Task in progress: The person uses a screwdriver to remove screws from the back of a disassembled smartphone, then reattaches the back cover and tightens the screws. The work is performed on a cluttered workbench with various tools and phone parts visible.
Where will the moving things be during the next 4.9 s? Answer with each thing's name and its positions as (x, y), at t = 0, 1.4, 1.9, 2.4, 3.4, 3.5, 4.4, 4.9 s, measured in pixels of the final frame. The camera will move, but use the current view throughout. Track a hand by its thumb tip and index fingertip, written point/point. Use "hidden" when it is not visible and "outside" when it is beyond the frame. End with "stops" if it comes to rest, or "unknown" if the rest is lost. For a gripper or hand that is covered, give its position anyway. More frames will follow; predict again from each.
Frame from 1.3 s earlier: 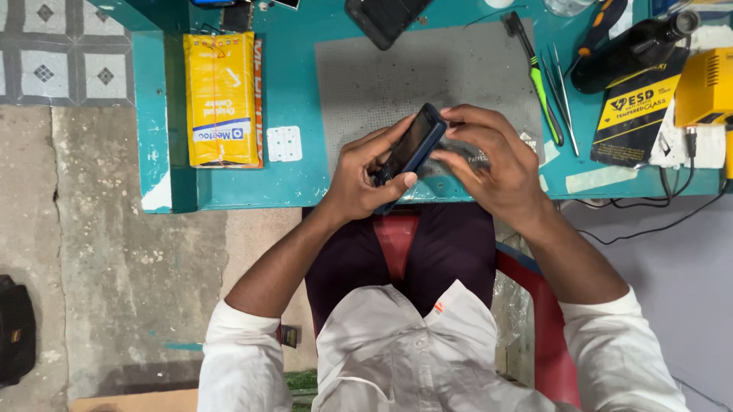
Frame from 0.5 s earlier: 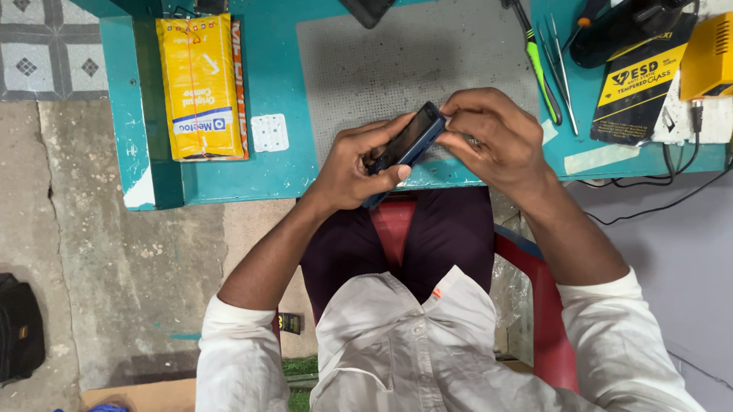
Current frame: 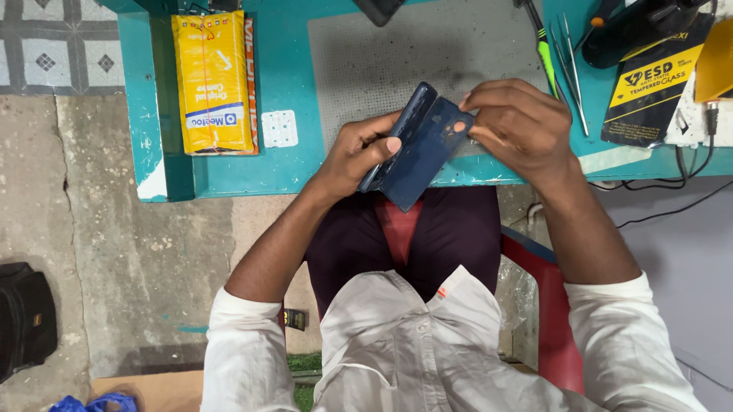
dark blue phone body: (401, 132) (396, 102) (399, 102) (420, 109) (411, 111) (414, 118) (417, 110) (415, 110)
dark blue phone back cover: (426, 153) (453, 55) stops
black and orange screwdriver: (600, 16) (600, 16) (600, 16) (588, 30) (565, 57) (554, 66) (516, 119) (589, 66)
left hand: (398, 143)/(412, 110) (399, 128)/(362, 73) (400, 132)/(366, 79) (412, 147)/(386, 84) (403, 138)/(390, 102) (410, 143)/(395, 107) (404, 136)/(395, 98) (403, 138)/(395, 100)
right hand: (454, 130)/(484, 125) (615, 69)/(632, 67) (625, 30)/(638, 43) (575, 52)/(566, 43) (641, 60)/(639, 54) (632, 71)/(633, 62) (527, 146)/(534, 101) (573, 85)/(591, 72)

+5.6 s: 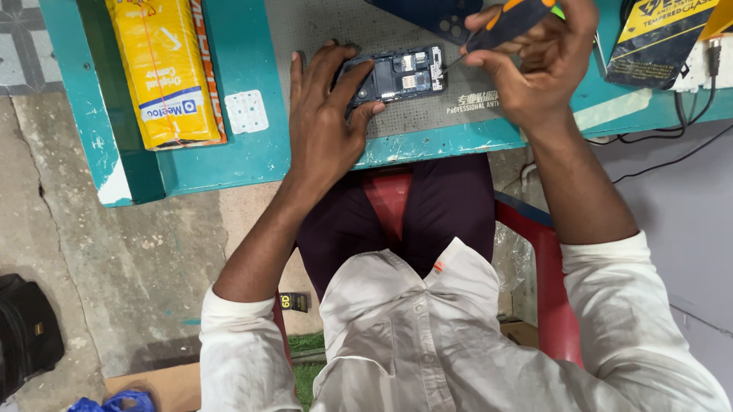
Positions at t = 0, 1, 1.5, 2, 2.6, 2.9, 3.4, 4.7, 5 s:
black and orange screwdriver: (506, 23) (500, 36) (477, 51) (481, 46) (483, 55) (471, 55) (483, 40) (474, 56) (490, 50)
right hand: (469, 48)/outside (463, 63)/(530, 4) (460, 75)/(490, 36) (440, 82)/(489, 20) (485, 65)/(501, 39) (473, 67)/(478, 43) (478, 55)/(504, 25) (463, 85)/(486, 39) (471, 82)/(512, 31)

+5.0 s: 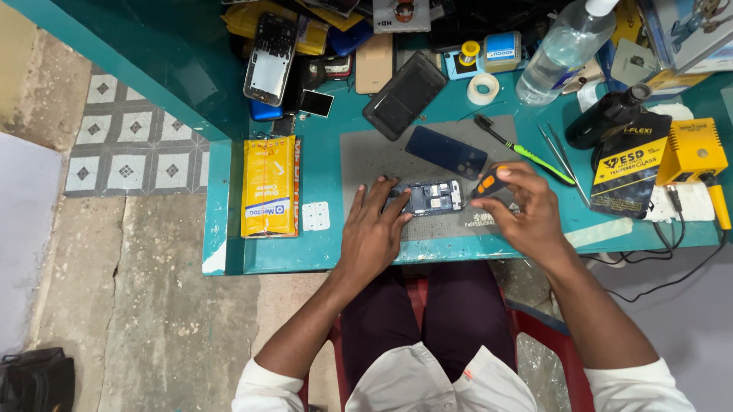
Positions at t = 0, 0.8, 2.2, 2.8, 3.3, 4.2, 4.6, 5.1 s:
black and orange screwdriver: (489, 183) (488, 180) (473, 191) (486, 191) (477, 193) (479, 178) (480, 177) (468, 181)
right hand: (479, 203)/(501, 172) (475, 198)/(497, 166) (476, 200)/(475, 179) (467, 207)/(491, 176) (487, 201)/(478, 177) (485, 191)/(484, 163) (459, 204)/(482, 167) (484, 190)/(473, 168)

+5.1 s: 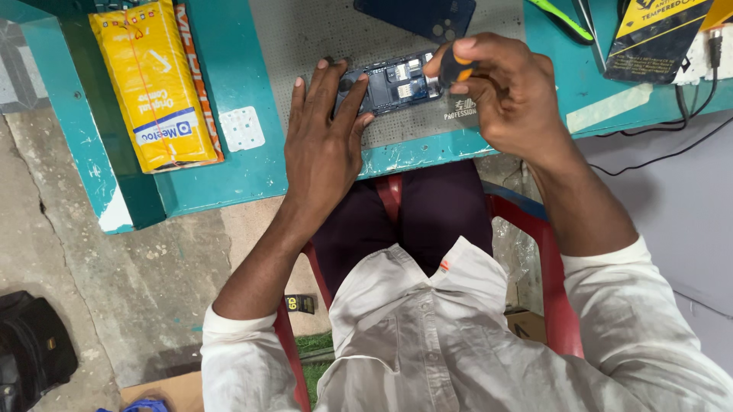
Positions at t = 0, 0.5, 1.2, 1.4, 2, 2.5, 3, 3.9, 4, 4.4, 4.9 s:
dark blue phone body: (389, 86) (391, 87) (399, 98) (397, 105) (393, 89) stops
black and orange screwdriver: (455, 66) (468, 69) (474, 90) (472, 92) (464, 78) (464, 79) (455, 76) (467, 66) (468, 63) (477, 57) (473, 66)
left hand: (369, 118)/(363, 82) (372, 119)/(364, 84) (374, 128)/(369, 93) (370, 133)/(366, 98) (370, 120)/(361, 84) stops
right hand: (476, 76)/(464, 46) (442, 89)/(477, 47) (448, 116)/(479, 71) (475, 106)/(479, 71) (456, 96)/(463, 70) (444, 117)/(467, 77) (463, 90)/(459, 61) (482, 81)/(474, 42) (468, 86)/(471, 51) (459, 85)/(492, 36) (452, 103)/(487, 53)

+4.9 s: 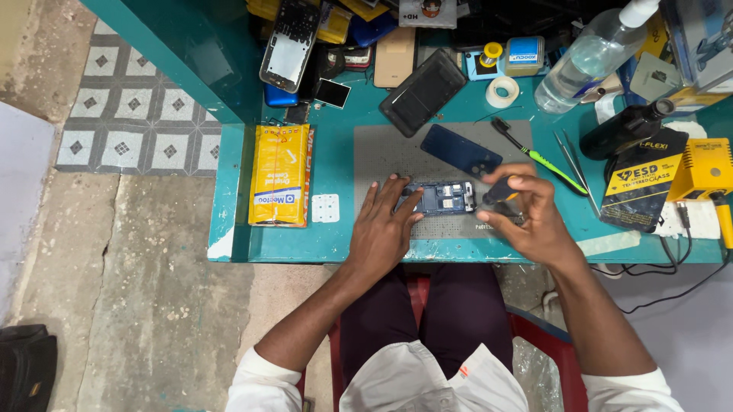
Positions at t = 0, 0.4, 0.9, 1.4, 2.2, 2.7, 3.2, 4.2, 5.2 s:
dark blue phone body: (440, 198) (440, 197) (439, 197) (438, 197) (438, 198) (438, 198) (438, 199) (437, 197) (392, 193)
black and orange screwdriver: (499, 191) (499, 186) (497, 189) (495, 190) (493, 195) (495, 189) (495, 191) (493, 191) (488, 176)
left hand: (420, 217)/(418, 192) (419, 216)/(418, 191) (418, 216)/(417, 192) (419, 216)/(418, 192) (418, 216)/(417, 192) (418, 216)/(417, 193) (418, 218)/(418, 194) (419, 213)/(418, 192) (463, 198)/(468, 199)
right hand: (483, 216)/(510, 182) (504, 204)/(513, 173) (482, 207)/(507, 179) (479, 217)/(502, 183) (475, 219)/(502, 188) (501, 207)/(506, 180) (486, 207)/(504, 182) (494, 201)/(497, 175) (469, 193)/(496, 167)

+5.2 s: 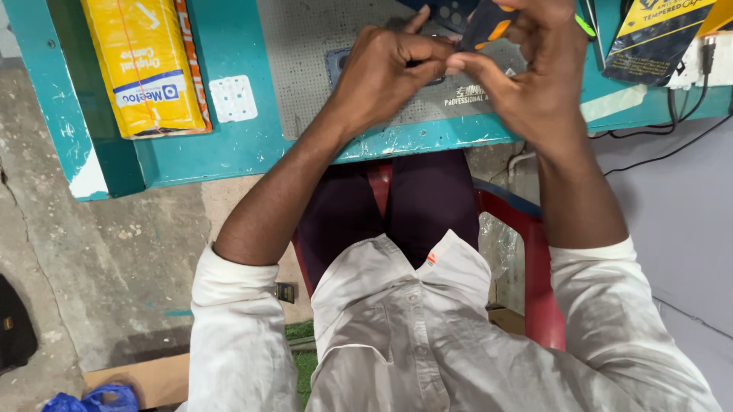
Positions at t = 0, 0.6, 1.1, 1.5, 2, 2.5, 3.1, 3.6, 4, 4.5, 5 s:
black and orange screwdriver: (484, 25) (482, 34) (476, 45) (474, 40) (483, 41) (480, 43) (474, 45) (472, 46) (482, 45) (478, 45) (474, 41)
left hand: (446, 61)/(454, 62) (452, 74)/(448, 74) (457, 75)/(445, 78) (458, 76)/(449, 73) (454, 69)/(461, 66) (451, 74)/(448, 74) (452, 77)/(450, 72) (449, 73)/(449, 67) (457, 78)/(453, 70) (456, 76)/(453, 71) (454, 72)/(449, 69)
right hand: (455, 58)/(500, 6) (459, 67)/(491, 20) (463, 64)/(485, 20) (457, 60)/(484, 22) (455, 67)/(492, 7) (476, 55)/(474, 35) (473, 60)/(480, 21) (447, 69)/(474, 34) (471, 60)/(490, 10) (462, 64)/(486, 29) (457, 78)/(485, 17)

